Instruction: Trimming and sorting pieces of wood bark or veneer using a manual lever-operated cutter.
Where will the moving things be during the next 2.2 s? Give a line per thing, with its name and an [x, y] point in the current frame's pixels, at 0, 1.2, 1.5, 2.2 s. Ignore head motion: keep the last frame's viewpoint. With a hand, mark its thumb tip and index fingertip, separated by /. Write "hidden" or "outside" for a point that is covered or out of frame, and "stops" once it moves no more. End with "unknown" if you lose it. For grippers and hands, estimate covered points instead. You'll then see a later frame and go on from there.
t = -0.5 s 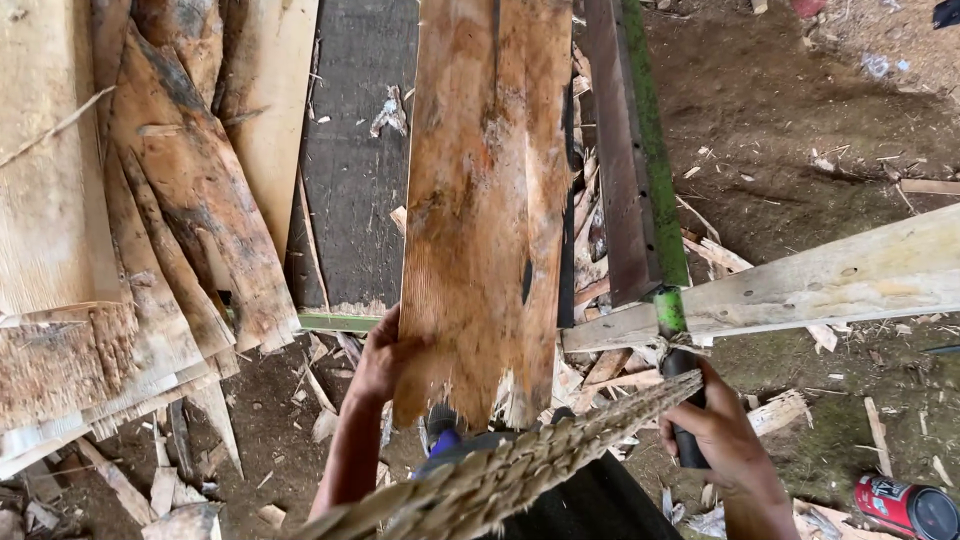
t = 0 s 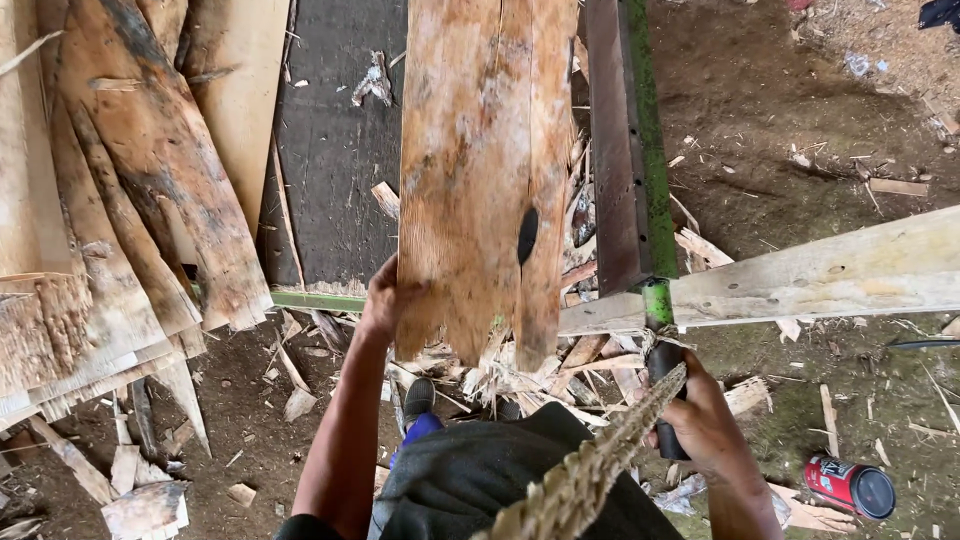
green cutter lever with blade and black handle: [646, 213] [622, 220] [639, 229] [640, 242]
left hand: [414, 285]/[418, 243] [430, 266]/[423, 233] stops
right hand: [651, 398]/[649, 371] [618, 385]/[621, 364] [623, 378]/[634, 359] [623, 394]/[632, 363]

